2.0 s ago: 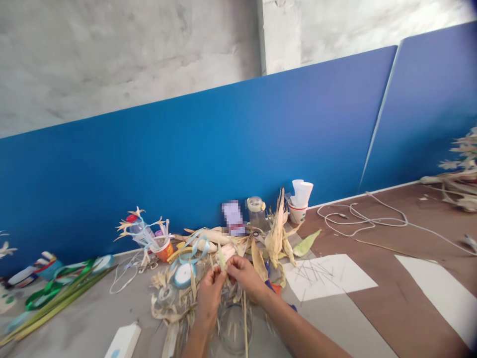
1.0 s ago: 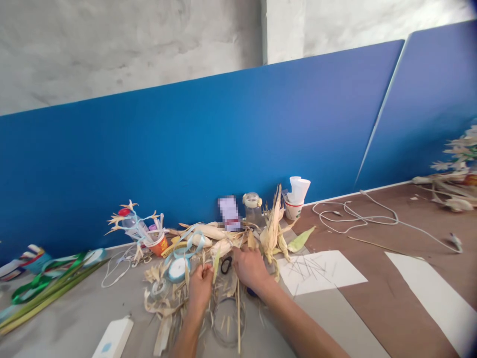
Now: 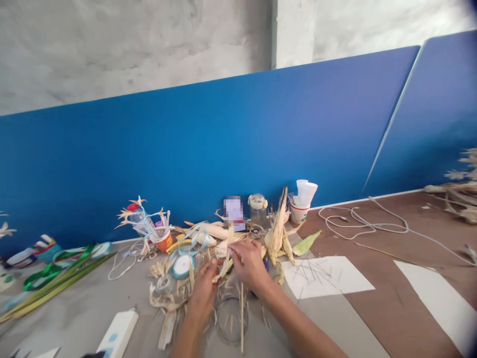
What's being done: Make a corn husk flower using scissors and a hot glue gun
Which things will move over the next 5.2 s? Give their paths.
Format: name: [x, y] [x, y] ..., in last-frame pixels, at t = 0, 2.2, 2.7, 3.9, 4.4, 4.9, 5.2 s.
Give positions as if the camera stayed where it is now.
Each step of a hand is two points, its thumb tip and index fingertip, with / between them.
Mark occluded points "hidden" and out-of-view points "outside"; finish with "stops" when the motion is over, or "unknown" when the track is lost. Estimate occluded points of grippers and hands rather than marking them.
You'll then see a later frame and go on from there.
black-handled scissors: hidden [250, 265] hidden [235, 250] [235, 251] [215, 282] [214, 286]
pale dried corn husk strip: hidden [200, 257] [200, 257] hidden [178, 264] [181, 266] [184, 266]
light green husk petal: [226, 266] [230, 264] [229, 262] hidden [227, 310] stops
right hand: [234, 251]/[227, 250] [253, 249]/[250, 253] [243, 267]/[242, 253] [231, 252]/[234, 242] [229, 255]/[226, 239] [216, 287]/[212, 285] [213, 291]/[211, 286]

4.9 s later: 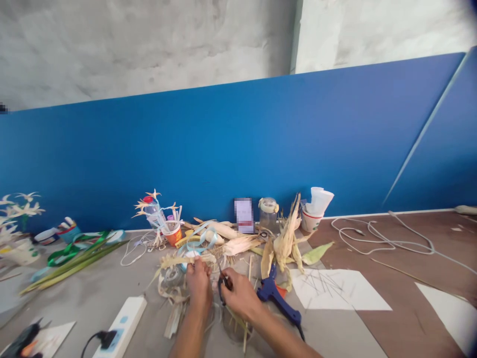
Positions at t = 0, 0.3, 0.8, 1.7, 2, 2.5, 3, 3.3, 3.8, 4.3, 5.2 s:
black-handled scissors: [222, 279] [221, 283] [223, 276] [224, 277] [225, 275] [225, 274] [235, 261] [237, 260] [242, 261] [239, 274] [235, 264]
pale dried corn husk strip: [189, 260] [192, 260] [196, 260] [204, 260] [205, 259] [206, 259] [212, 255] [213, 255] [216, 254] [224, 258] [225, 256]
right hand: [223, 285]/[219, 282] [219, 288]/[217, 283] [223, 283]/[220, 277] [225, 283]/[222, 273] [226, 282]/[222, 271] [227, 282]/[222, 270] [228, 270]/[228, 253] [232, 261]/[232, 255] [245, 262]/[246, 254] [244, 275]/[246, 274] [239, 270]/[239, 264]

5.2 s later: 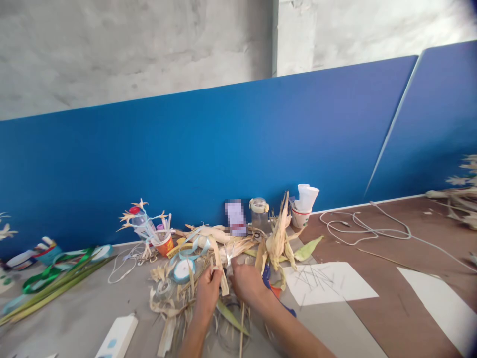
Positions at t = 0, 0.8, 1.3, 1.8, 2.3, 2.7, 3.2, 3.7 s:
pale dried corn husk strip: [218, 263] [217, 263] [218, 265] [219, 267] [220, 267] [225, 271] [215, 265] [223, 268]
right hand: [233, 275]/[234, 269] [235, 269]/[233, 265] [222, 278]/[226, 278] [222, 274]/[225, 275] [223, 266]/[227, 275] [226, 268]/[227, 274] [232, 254]/[233, 265] [225, 268]/[226, 274]

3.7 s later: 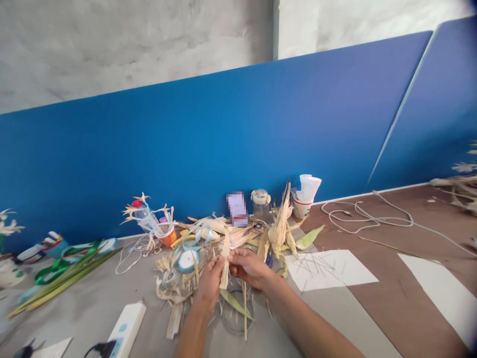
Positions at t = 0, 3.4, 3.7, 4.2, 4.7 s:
pale dried corn husk strip: [226, 258] [211, 246] [213, 250] stops
left hand: [226, 255]/[229, 266] [213, 251]/[206, 260] [217, 253]/[210, 260] stops
right hand: [228, 258]/[229, 263] [234, 267]/[225, 265] stops

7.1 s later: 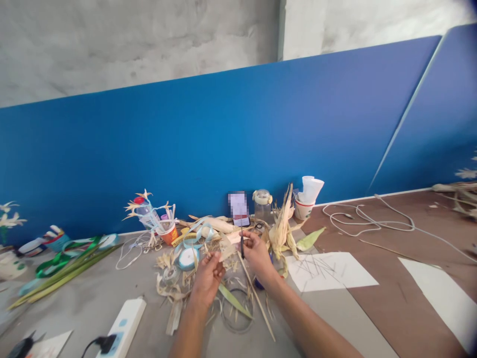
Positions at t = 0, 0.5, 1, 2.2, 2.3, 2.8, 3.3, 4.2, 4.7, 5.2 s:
black-handled scissors: [241, 242] [238, 244] [238, 245] [238, 249] [233, 257] [223, 271] [223, 272] [221, 271] [221, 274] [220, 275]
pale dried corn husk strip: [226, 252] [222, 253] [221, 251] [209, 250] [205, 250] [205, 252] [204, 251] stops
left hand: [221, 253]/[216, 258] [227, 253]/[224, 258] [228, 255]/[224, 255] [215, 250]/[208, 260] [213, 249]/[206, 260] [210, 249]/[204, 260] [211, 250]/[206, 261] [209, 248]/[204, 260] [202, 247]/[203, 259] [201, 247]/[202, 259]
right hand: [236, 243]/[238, 235] [233, 246]/[235, 238] [233, 246]/[237, 238] [230, 251]/[232, 242] [226, 259]/[226, 250] [221, 279]/[219, 269] [221, 278]/[219, 272] [222, 279]/[218, 277] [219, 284]/[217, 284] [219, 286]/[217, 285]

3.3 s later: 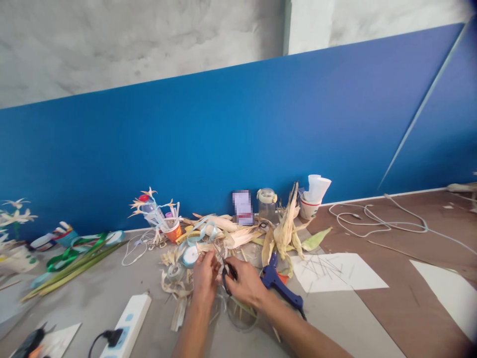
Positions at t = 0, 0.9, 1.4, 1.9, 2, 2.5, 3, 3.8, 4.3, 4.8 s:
left hand: [215, 248]/[210, 259] [213, 246]/[208, 257] [206, 244]/[207, 257] stops
right hand: [225, 276]/[223, 270] [226, 276]/[222, 275] [223, 282]/[221, 282] [223, 283]/[221, 283] [224, 283]/[221, 283] [225, 282]/[222, 280] [225, 278]/[222, 274] [225, 273]/[223, 269] [222, 277]/[221, 273] [223, 278]/[220, 275]

